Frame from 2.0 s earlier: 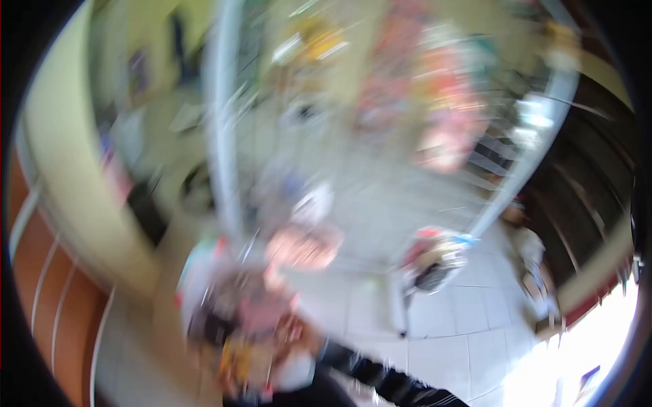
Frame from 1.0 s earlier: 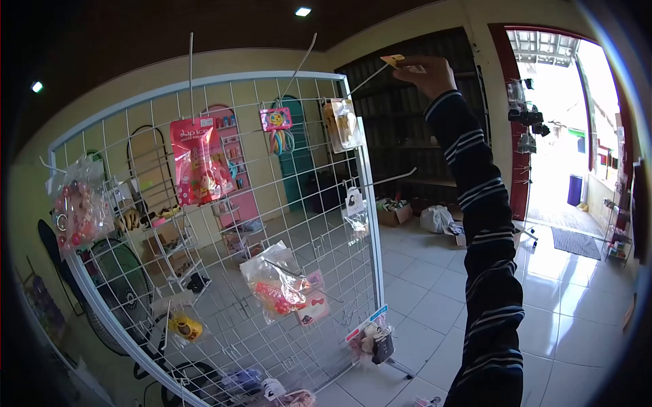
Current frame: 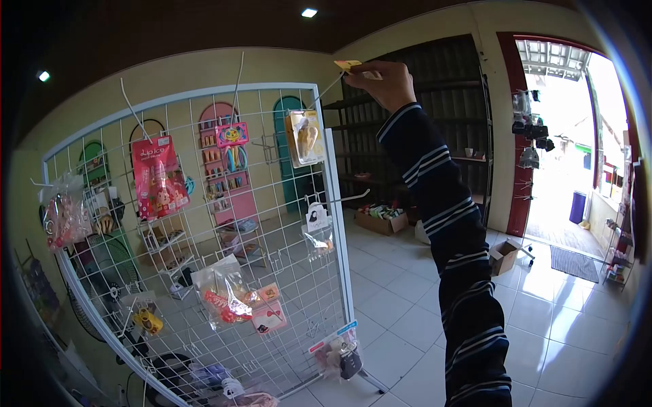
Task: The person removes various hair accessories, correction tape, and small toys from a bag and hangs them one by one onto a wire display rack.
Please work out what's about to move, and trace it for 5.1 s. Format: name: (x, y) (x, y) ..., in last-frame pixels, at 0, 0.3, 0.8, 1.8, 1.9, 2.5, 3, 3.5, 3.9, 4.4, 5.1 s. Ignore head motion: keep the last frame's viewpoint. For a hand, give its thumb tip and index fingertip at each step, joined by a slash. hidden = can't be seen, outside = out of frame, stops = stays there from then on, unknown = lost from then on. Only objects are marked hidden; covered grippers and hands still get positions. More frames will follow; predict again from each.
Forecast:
yellow correction tape pack: (356, 68) (351, 66) (355, 70) (352, 70) (349, 73) (308, 134) (313, 134) (313, 134) (313, 134) hidden hidden
yellow correction tape pack: hidden hidden hidden hidden hidden outside (286, 330) (357, 79) (332, 101) (314, 133) (314, 133)
yellow correction tape pack: hidden hidden hidden hidden hidden hidden (268, 346) (298, 369) (299, 370) (284, 318) (351, 75)
gray cloth: hidden hidden hidden hidden hidden hidden (285, 373) (297, 394) (295, 397) (280, 353) (295, 371)
left hand: (231, 389)/(234, 385) (229, 392)/(233, 388) (216, 400)/(220, 395) (222, 403)/(224, 398) (222, 402)/(224, 397) outside/(225, 403) (268, 340)/(277, 334) (268, 356)/(285, 355) (267, 359)/(278, 351) (255, 306)/(272, 292) (262, 332)/(285, 322)
right hand: (350, 79)/(358, 71) (346, 77)/(354, 67) (344, 79)/(354, 72) (351, 84)/(357, 73) (347, 85)/(353, 76) (304, 139)/(310, 122) (298, 354)/(286, 309) (354, 96)/(360, 68) (329, 115)/(335, 96) (293, 319)/(273, 260) (340, 91)/(352, 66)

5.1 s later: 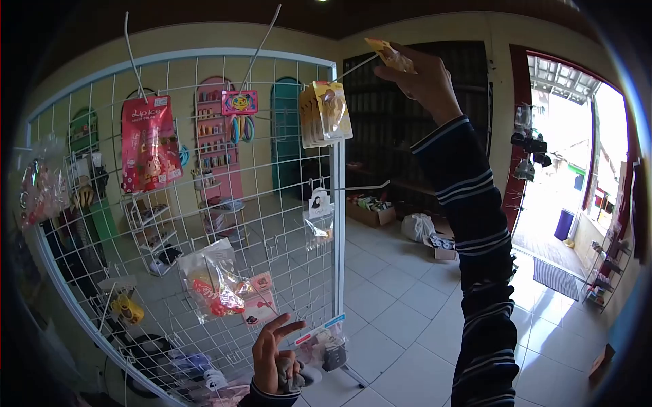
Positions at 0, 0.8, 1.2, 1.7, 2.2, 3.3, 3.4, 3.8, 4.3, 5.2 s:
yellow correction tape pack: (392, 57) (324, 119) hidden hidden hidden hidden hidden hidden hidden hidden
black panda accessory in clear packet: hidden outside outside outside outside outside (292, 405) (302, 406) outside (315, 403)
gray cloth: (297, 374) outside hidden hidden hidden hidden hidden hidden hidden hidden
left hand: (263, 332)/(286, 319) (254, 397)/(256, 389) outside outside outside outside outside outside unknown
right hand: (378, 71)/(391, 49) (336, 117)/(344, 90) outside outside outside (303, 395)/(305, 393) (303, 395)/(305, 392) (305, 385)/(309, 385) (318, 359)/(314, 367) (326, 403)/(329, 391)

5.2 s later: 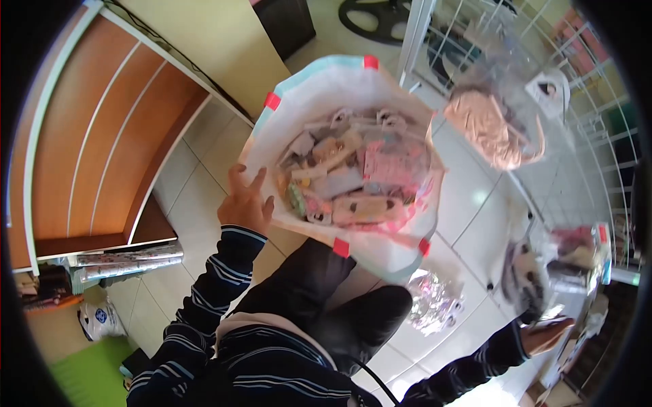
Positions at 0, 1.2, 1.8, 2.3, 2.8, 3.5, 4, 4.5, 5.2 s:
white tote bag with red handles: (344, 171) (337, 176) (341, 185) (339, 196) (345, 200) (343, 204) (349, 200) (359, 202) (399, 212)
black panda accessory in clear packet: (527, 275) (447, 285) (447, 285) (447, 285) (447, 285) (447, 285) (447, 285) (447, 285) (453, 291)
black hair bun in clear packet: hidden hidden (345, 166) (359, 201) (341, 185) (359, 254) (343, 195) (326, 206) (326, 206)
black hair bun in clear packet: hidden hidden (304, 165) (315, 193) (317, 173) stops
gray cloth: hidden (263, 239) (254, 237) (249, 240) (254, 240) (253, 248) (252, 248) (251, 241) (251, 237)
left hand: (266, 202)/(263, 174) (262, 231)/(260, 194) (258, 232)/(245, 190) (253, 231)/(245, 190) (257, 233)/(252, 191) (256, 240)/(251, 199) (256, 241)/(252, 200) (255, 235)/(252, 194) (273, 230)/(265, 189)
right hand: (547, 311)/(573, 321) (336, 156)/(342, 131) (345, 200)/(343, 194) (367, 248)/(362, 239) (348, 229)/(353, 211) (420, 273)/(413, 251) (417, 221)/(421, 213) (389, 210)/(406, 193) (455, 294)/(451, 301)

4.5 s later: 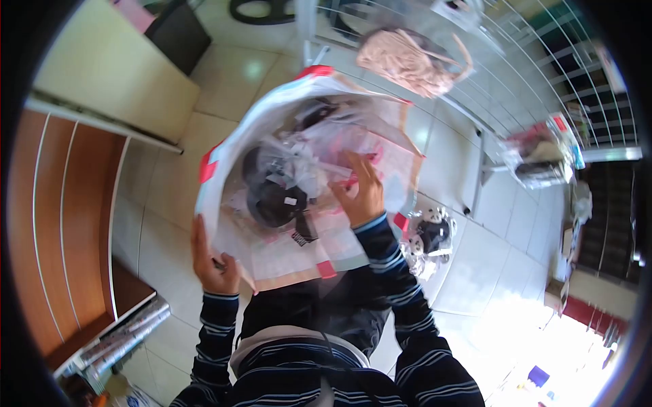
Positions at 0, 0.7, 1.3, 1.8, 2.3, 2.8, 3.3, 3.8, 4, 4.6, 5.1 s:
white tote bag with red handles: (306, 181) (310, 179) (309, 177) (304, 171) (299, 170) (306, 177) (292, 190) (291, 189) (293, 188) (294, 181) (336, 218)
black panda accessory in clear packet: (432, 234) (434, 231) (262, 194) (262, 194) (262, 194) (262, 194) (262, 194) (328, 167) (308, 187) (306, 200) (306, 200)
pink headbands in clear packet: (420, 263) (420, 263) (422, 243) (427, 229) (429, 221) (470, 253) (279, 185) (304, 168) stops
pink trinket in clear packet: hidden hidden hidden hidden hidden hidden hidden (264, 216) (249, 225) (294, 200) (360, 238)
gray cloth: (218, 265) (217, 260) (216, 256) (215, 252) (215, 247) (223, 268) (199, 259) (197, 262) (202, 260) hidden hidden
left hand: (220, 257)/(199, 218) (235, 244)/(210, 208) (219, 253)/(199, 210) (216, 248)/(196, 206) (217, 242)/(197, 200) (223, 261)/(206, 223) (201, 253)/(181, 213) (197, 252)/(178, 213) (202, 251)/(185, 213) (210, 239)/(189, 205) (366, 248)/(356, 214)
right hand: (339, 178)/(349, 155) (436, 233)/(436, 241) (429, 246)/(441, 255) (438, 248)/(426, 252) (429, 232)/(419, 234) (476, 282)/(475, 272) (292, 193)/(319, 153) (299, 218)/(289, 213) (247, 238)/(240, 228) (309, 183)/(298, 171) (384, 251)/(375, 226)

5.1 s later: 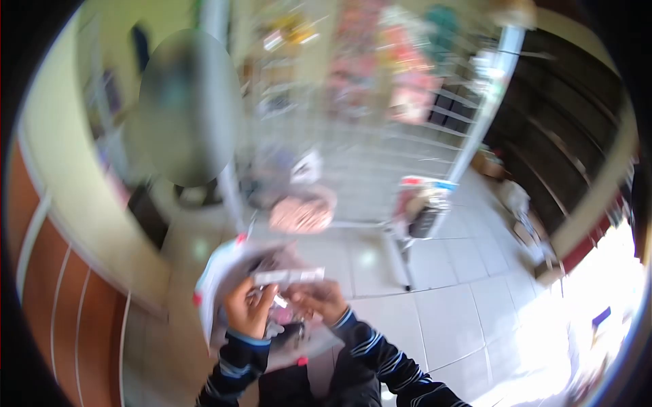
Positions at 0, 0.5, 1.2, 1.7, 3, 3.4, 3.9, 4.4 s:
white tote bag with red handles: (263, 303) (263, 303) (263, 303) (263, 303) (251, 306) (253, 305) (252, 304) (252, 290)
black hair bun in clear packet: hidden hidden hidden hidden (251, 305) (235, 309) stops
pink trinket in clear packet: (287, 300) (419, 189) (445, 29) (414, 45) hidden hidden hidden hidden
green bead bracelet packet: hidden hidden hidden hidden (205, 334) (211, 336) (207, 311) (173, 313)
gray cloth: hidden (384, 186) (405, 72) (388, 71) (196, 343) (197, 341) (196, 339) (242, 325)
left hand: (276, 285)/(272, 279) (432, 96)/(414, 88) outside outside (196, 349)/(191, 328) (201, 347)/(195, 328) (200, 344)/(194, 325) (252, 312)/(254, 306)
right hand: (297, 299)/(290, 291) (454, 174)/(437, 172) (467, 13)/(458, 15) (438, 20)/(435, 25) (250, 324)/(245, 321) (229, 353)/(222, 343) (254, 313)/(251, 310) (270, 322)/(267, 310)

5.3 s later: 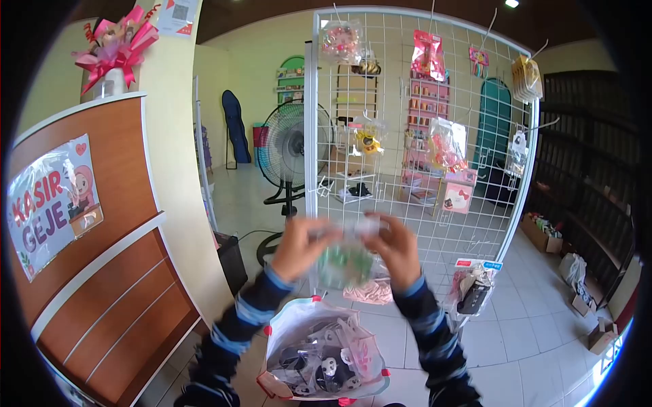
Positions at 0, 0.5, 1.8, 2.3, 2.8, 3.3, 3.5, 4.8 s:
white tote bag with red handles: (324, 351) (324, 351) (324, 351) (309, 347) (306, 343) (307, 343) (306, 338) (329, 338)
green bead bracelet packet: (345, 258) (337, 29) hidden hidden hidden hidden hidden hidden
yellow toy in clear packet: (276, 378) (276, 378) (276, 378) (276, 378) (277, 381) (274, 376) (287, 367) (362, 202)
gray cloth: (302, 135) (306, 50) hidden hidden hidden (264, 377) (260, 370) (340, 229)
left hand: (338, 233)/(337, 233) outside/(328, 4) unknown
right hand: (367, 236)/(370, 222) (347, 3)/(345, 6) unknown

